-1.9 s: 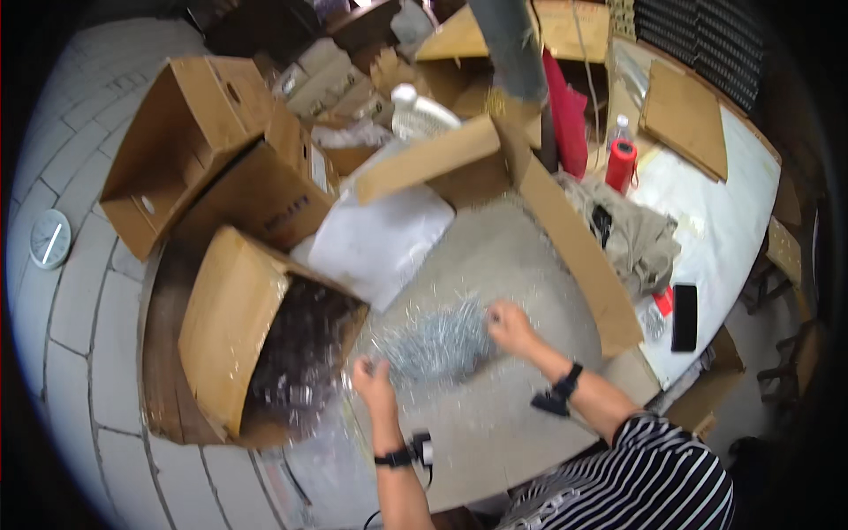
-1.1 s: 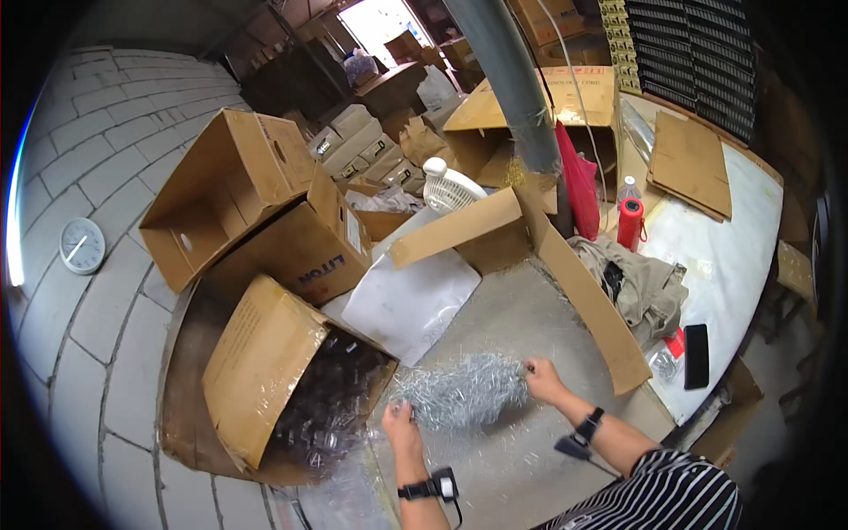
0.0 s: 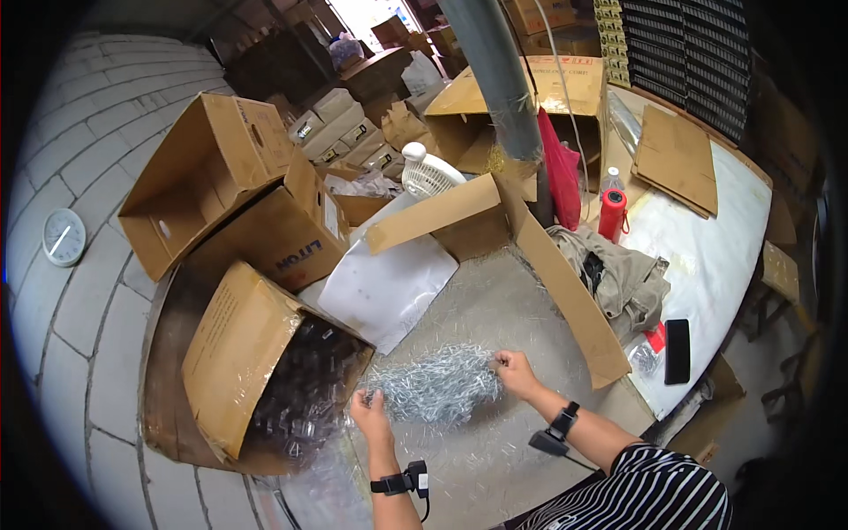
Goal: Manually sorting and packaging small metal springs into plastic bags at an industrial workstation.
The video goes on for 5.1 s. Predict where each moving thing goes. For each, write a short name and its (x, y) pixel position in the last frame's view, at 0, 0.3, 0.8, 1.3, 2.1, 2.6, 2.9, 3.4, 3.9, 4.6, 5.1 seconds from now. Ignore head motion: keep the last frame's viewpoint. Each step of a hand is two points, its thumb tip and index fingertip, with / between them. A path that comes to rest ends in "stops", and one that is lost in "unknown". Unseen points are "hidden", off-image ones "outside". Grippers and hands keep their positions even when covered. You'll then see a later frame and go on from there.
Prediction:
tangled bundle of metal springs: (437, 384) (440, 384) (434, 386) (413, 381) (406, 379) (413, 386) (407, 387) (364, 327) (438, 287) (490, 282) (480, 306)
left hand: (388, 399)/(378, 394) (384, 395)/(375, 394) (380, 387)/(372, 384) (364, 383)/(358, 380) (354, 384)/(348, 377) (359, 404)/(352, 399) (355, 400)/(347, 397) (319, 399)/(304, 389) outside unknown
right hand: (488, 368)/(489, 367) (490, 369)/(494, 366) (482, 365)/(484, 361) (460, 370)/(462, 365) (461, 376)/(464, 373) (457, 365)/(461, 362) (460, 366)/(463, 366) (428, 295)/(427, 297) (514, 265)/(510, 263) (558, 271)/(557, 270) (575, 265)/(580, 253)

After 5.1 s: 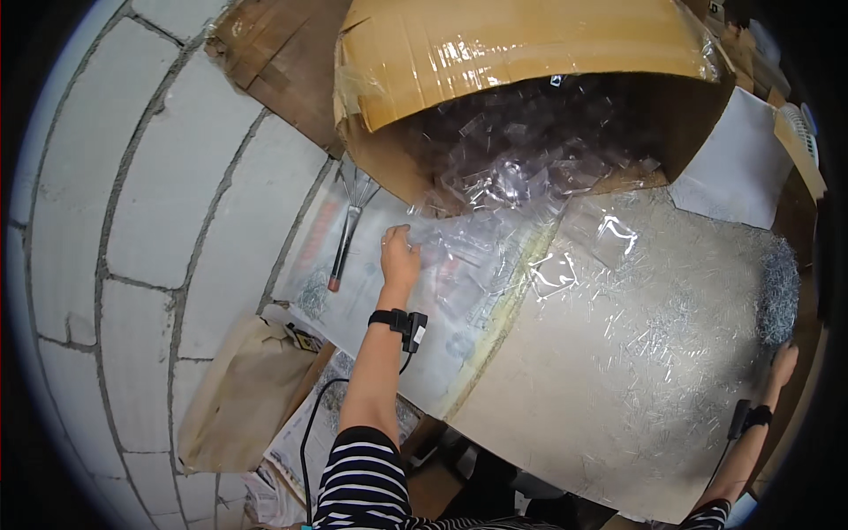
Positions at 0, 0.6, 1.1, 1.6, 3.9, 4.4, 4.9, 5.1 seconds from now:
small clear plastic box: (427, 248) (403, 276) (483, 386) (490, 393) hidden (541, 446) (540, 464) (489, 456)
left hand: (414, 242)/(405, 224) (392, 286)/(388, 284) (481, 388)/(479, 375) (477, 384)/(481, 361) (429, 355)/(425, 329) (495, 429)/(505, 411) (519, 448)/(529, 436) (482, 445)/(499, 435)
right hand: (783, 347)/(789, 345) (690, 416)/(692, 398) (488, 378)/(488, 369) (488, 388)/(476, 388) (556, 431)/(555, 421) (560, 466)/(567, 455) (519, 494)/(530, 485) (598, 498)/(615, 493)

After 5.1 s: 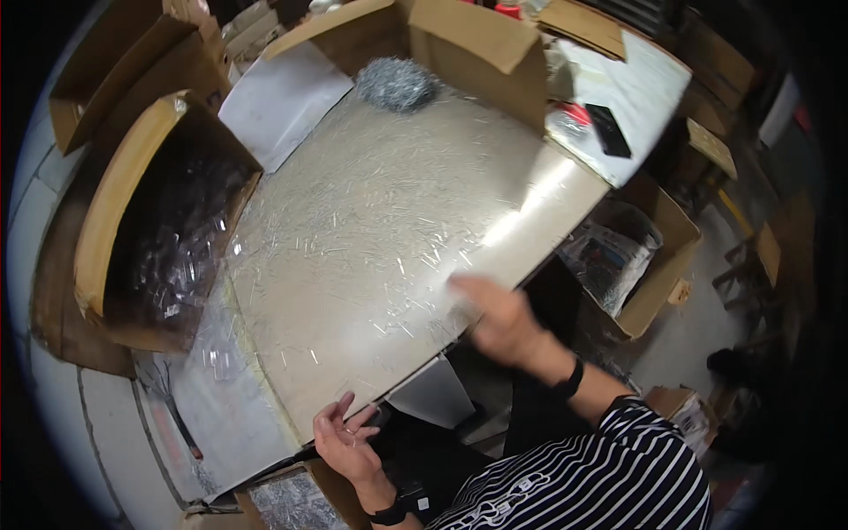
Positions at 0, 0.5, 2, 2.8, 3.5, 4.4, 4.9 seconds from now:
small clear plastic box: (355, 424) (423, 445) (474, 421) (473, 428) (459, 432) (476, 413) (469, 444)
left hand: (321, 419)/(336, 403) (397, 440)/(408, 431) (438, 404)/(456, 393) (443, 407)/(462, 400) (441, 419)/(454, 415) (453, 402)/(467, 395) (441, 427)/(465, 427)
right hand: (463, 314)/(457, 290) (535, 197)/(548, 173) (417, 382)/(396, 361) (480, 418)/(463, 414) (340, 307)/(321, 279) (421, 388)/(400, 372) (497, 408)/(487, 400)

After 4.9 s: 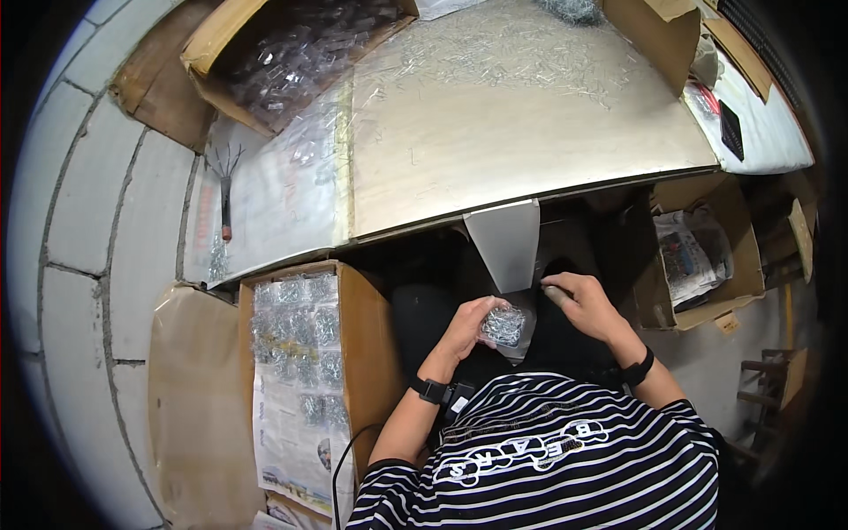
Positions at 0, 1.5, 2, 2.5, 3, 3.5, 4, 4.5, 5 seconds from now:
small clear plastic box: (502, 326) (479, 303) (443, 290) (322, 339) (321, 385) (280, 409) (272, 377) stops
small clear plastic box: hidden hidden hidden hidden hidden hidden hidden (312, 139) (356, 145)
left hand: (487, 293)/(507, 307) (462, 283)/(475, 279) (417, 281)/(432, 274) (306, 335)/(313, 321) (322, 373)/(320, 362) (268, 411)/(276, 405) (274, 408)/(257, 397) (345, 147)/(337, 145) (370, 137)/(368, 137)
right hand: (553, 293)/(547, 281) (505, 313)/(487, 278) (494, 286)/(483, 246) (479, 298)/(455, 274) (370, 394)/(322, 370) (416, 336)/(382, 313) (452, 326)/(429, 307) (571, 58)/(588, 50) (529, 150)/(524, 119)

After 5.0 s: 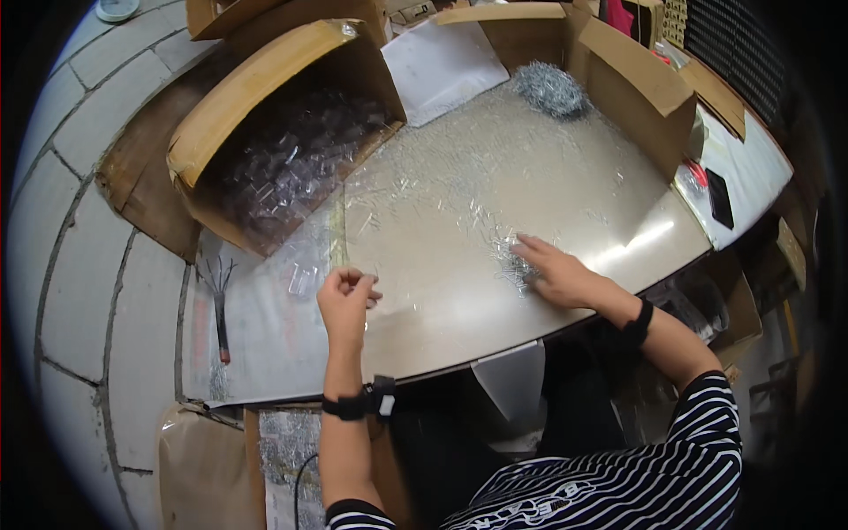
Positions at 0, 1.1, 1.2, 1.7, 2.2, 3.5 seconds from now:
small clear plastic box: (356, 289) (520, 422) (525, 422) (526, 415) (517, 438) (499, 439)
left hand: (371, 280)/(368, 280) (495, 402)/(514, 398) (501, 398)/(518, 395) (500, 400)/(517, 395) (496, 411)/(517, 414) (486, 424)/(488, 415)
right hand: (531, 279)/(524, 245) (489, 338)/(487, 310) (498, 368)/(496, 339) (489, 345)/(479, 318) (533, 433)/(519, 424) (517, 454)/(506, 423)

